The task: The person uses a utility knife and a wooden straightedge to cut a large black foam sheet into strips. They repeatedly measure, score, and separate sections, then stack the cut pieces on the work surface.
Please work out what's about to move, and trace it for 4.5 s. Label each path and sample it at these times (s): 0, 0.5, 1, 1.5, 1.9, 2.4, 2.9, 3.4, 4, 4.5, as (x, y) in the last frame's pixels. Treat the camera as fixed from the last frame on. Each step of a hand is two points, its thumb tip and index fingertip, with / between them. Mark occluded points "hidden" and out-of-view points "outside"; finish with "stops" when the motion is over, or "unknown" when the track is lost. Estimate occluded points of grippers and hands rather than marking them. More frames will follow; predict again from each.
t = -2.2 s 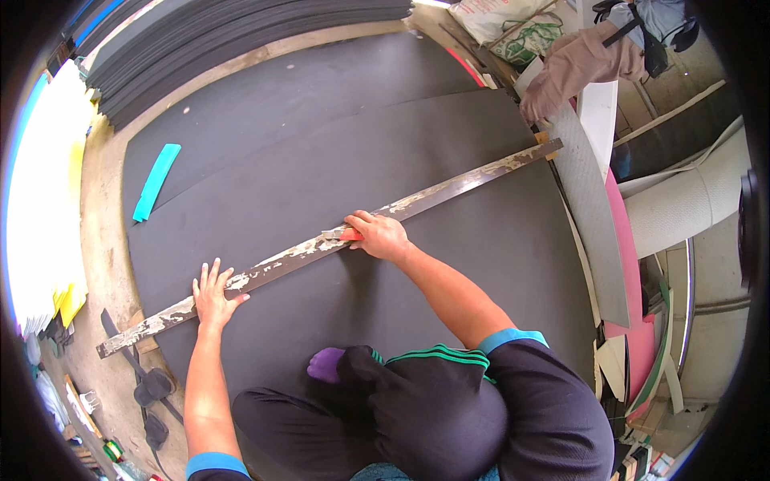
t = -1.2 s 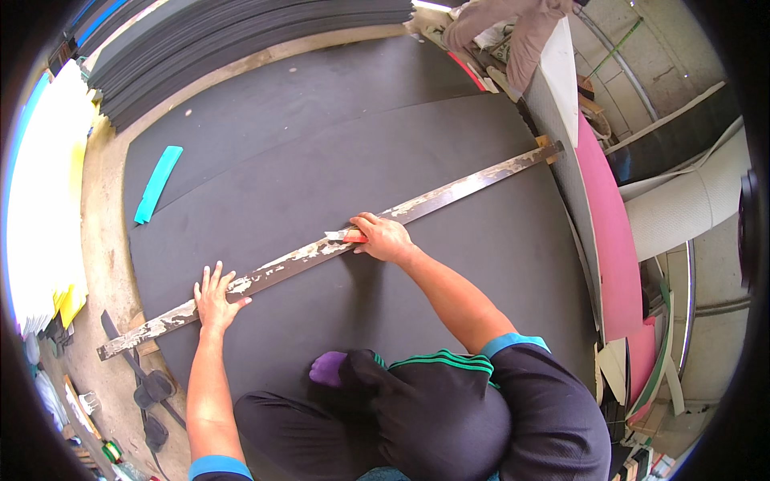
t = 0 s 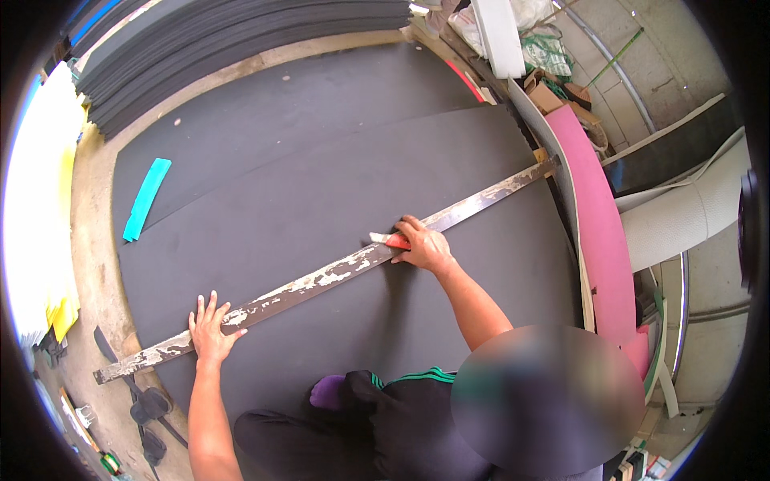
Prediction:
red utility knife: (391, 240) (393, 241) (387, 228) (389, 212) (393, 209) (390, 210) (379, 180) (381, 185) (378, 198) (382, 196)
long worn straightedge: (343, 269) (342, 270) (336, 258) (282, 270) (282, 265) (278, 266) (326, 242) stops
left hand: (244, 335)/(226, 306) (243, 336)/(225, 308) (240, 328)/(223, 300) (241, 307)/(224, 278) (243, 301)/(224, 275) (239, 302)/(219, 274) (231, 308)/(213, 279) (195, 270)/(182, 266) (213, 292)/(185, 267) (219, 291)/(192, 262)
right hand: (395, 260)/(400, 226) (400, 259)/(400, 225) (392, 246)/(393, 217) (397, 233)/(389, 204) (401, 229)/(394, 199) (395, 231)/(389, 202) (377, 191)/(386, 174) (383, 191)/(393, 186) (383, 204)/(391, 197) (386, 203)/(393, 195)

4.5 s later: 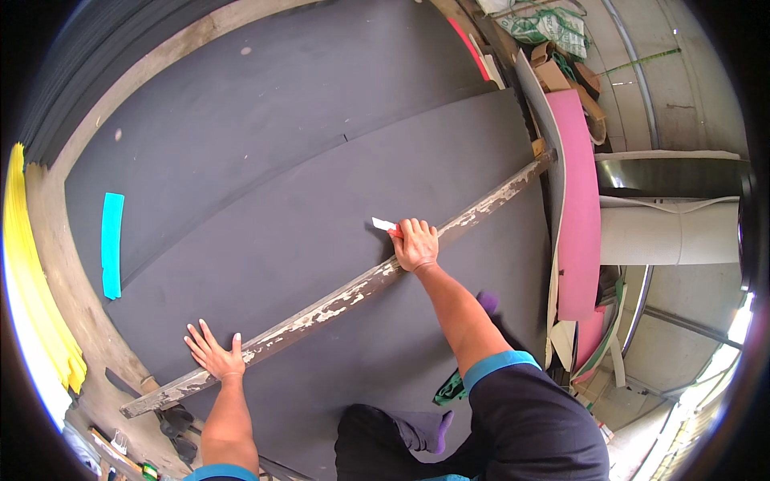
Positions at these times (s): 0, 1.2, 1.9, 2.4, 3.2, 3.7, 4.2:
red utility knife: (390, 227) (401, 260) (403, 258) (398, 259) (362, 260) (271, 299) (273, 290)
left hand: (233, 336)/(198, 318) (224, 333)/(199, 315) (225, 331)/(200, 314) (230, 330)/(204, 312) (234, 334)/(208, 316) (244, 324)/(215, 306) (160, 408)/(171, 398)
right hand: (394, 236)/(401, 227) (410, 268)/(402, 236) (410, 269)/(403, 236) (393, 260)/(421, 239) (370, 270)/(374, 248) (283, 300)/(275, 282) (284, 294)/(277, 277)

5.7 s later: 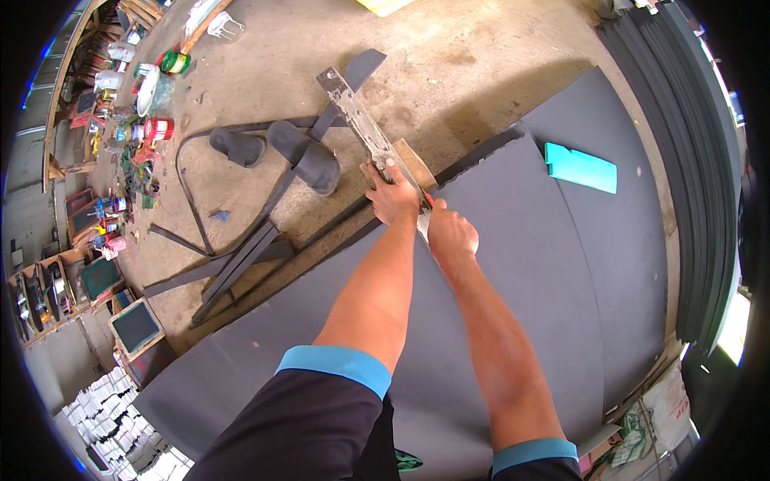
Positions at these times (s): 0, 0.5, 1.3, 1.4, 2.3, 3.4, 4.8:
red utility knife: (428, 200) (454, 249) (516, 383) (518, 391) (527, 406) (527, 405) (543, 453)
left hand: (388, 159)/(366, 163) (381, 153)/(359, 157) (345, 126)/(337, 148) (344, 124)/(339, 143) (413, 184)/(391, 168) (517, 348)/(530, 330) (507, 330)/(519, 311)
right hand: (440, 222)/(444, 217) (465, 278)/(468, 269) (520, 404)/(525, 394) (521, 410)/(526, 401) (529, 423)/(533, 417) (525, 421)/(530, 412) (545, 463)/(547, 457)

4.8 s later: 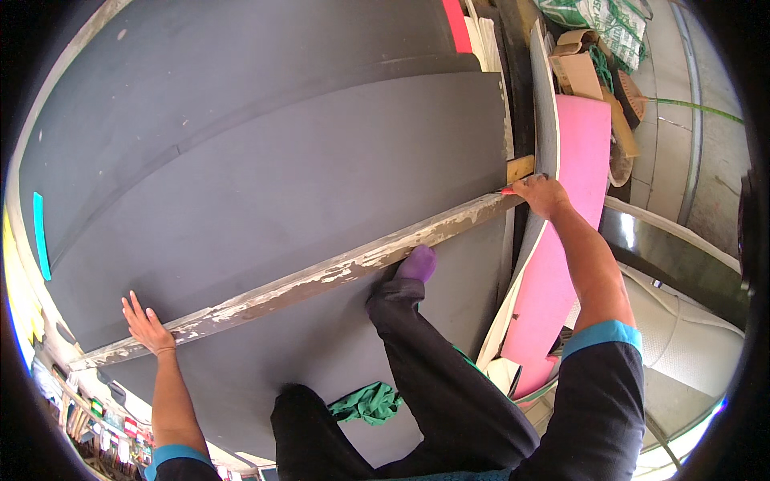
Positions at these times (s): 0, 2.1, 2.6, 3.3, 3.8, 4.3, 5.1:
red utility knife: (508, 191) (203, 268) (201, 301) (173, 304) (135, 298) (110, 327) (87, 348)
long worn straightedge: (295, 286) (295, 286) (251, 268) (254, 289) (210, 298) stops
large black foam sheet: (325, 344) (325, 344) (325, 344) (325, 344) (325, 344) (325, 344) (167, 384)
left hand: (146, 308)/(130, 293) (175, 293)/(150, 279) (189, 320)/(160, 311) (200, 321)/(171, 305) (130, 331)/(113, 310) (87, 333)/(91, 331) (89, 345)/(98, 343)
right hand: (533, 195)/(524, 185) (215, 279)/(218, 274) (222, 307)/(225, 306) (191, 310)/(193, 307) (141, 302)/(142, 295) (117, 329)/(111, 321) (93, 346)/(84, 344)

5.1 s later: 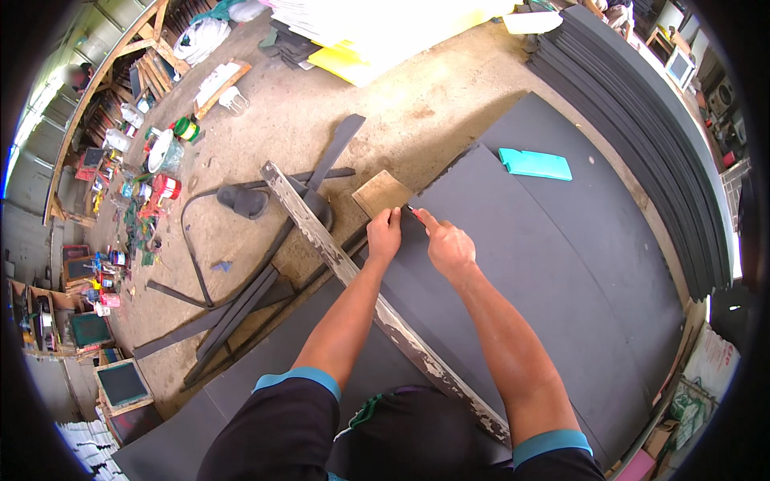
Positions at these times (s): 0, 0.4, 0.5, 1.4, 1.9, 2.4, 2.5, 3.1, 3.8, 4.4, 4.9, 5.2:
red utility knife: (416, 213) (448, 249) (465, 270) (481, 288) (521, 336) (546, 363) (545, 359) (552, 378) (579, 406) (571, 407) stops
large black foam sheet: (379, 349) (376, 355) (379, 356) (440, 333) (422, 385) (417, 403) (418, 404) (426, 418) (424, 422) stops
left hand: (397, 207)/(391, 220) (394, 206)/(388, 219) (406, 206)/(394, 216) (453, 260)/(439, 261) (444, 255)/(442, 250) (505, 320)/(482, 320) (509, 328)/(490, 329) (505, 331)/(499, 327) (535, 360)/(514, 360) (543, 380)/(536, 377) stops
right hand: (435, 235)/(423, 210) (465, 272)/(453, 247) (483, 293)/(472, 267) (499, 312)/(486, 285) (534, 356)/(526, 334) (556, 384)/(551, 361) (555, 380)/(549, 357) (562, 394)/(557, 374) (584, 421)/(582, 404) (579, 420)/(574, 404) stops

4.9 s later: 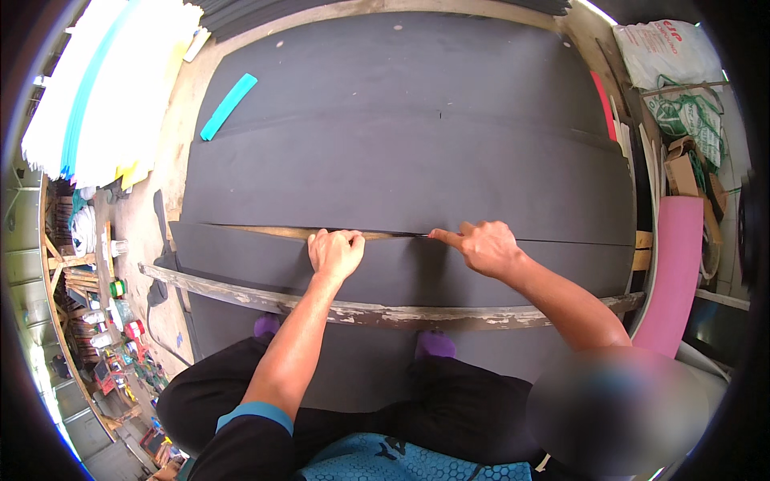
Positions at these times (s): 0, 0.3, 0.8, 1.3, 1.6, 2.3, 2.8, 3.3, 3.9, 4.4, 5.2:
red utility knife: (432, 236) (449, 236) (535, 241) (489, 194) (490, 204) (489, 205) (482, 187) (532, 238) (530, 239) (596, 243) (602, 248)
large black foam sheet: (356, 343) (357, 343) (360, 342) (372, 336) (389, 339) (411, 337) (418, 343) (454, 353) (457, 352) (450, 353) (494, 352)
left hand: (357, 237)/(356, 236) (359, 237)/(356, 235) (356, 237)/(355, 237) (455, 258)/(426, 249) (457, 264)/(427, 255) (459, 262)/(430, 256) (456, 251)/(425, 240) (504, 257)/(480, 242) (501, 256)/(479, 241) (500, 258)/(477, 235) (561, 269)/(548, 248)
right hand: (466, 241)/(437, 229) (478, 243)/(451, 231) (562, 251)/(537, 238) (506, 201)/(507, 190) (504, 212)/(504, 197) (504, 211)/(504, 196) (500, 196)/(502, 189) (557, 249)/(536, 234) (555, 248)/(533, 235) (613, 253)/(595, 239) (618, 255)/(606, 242)

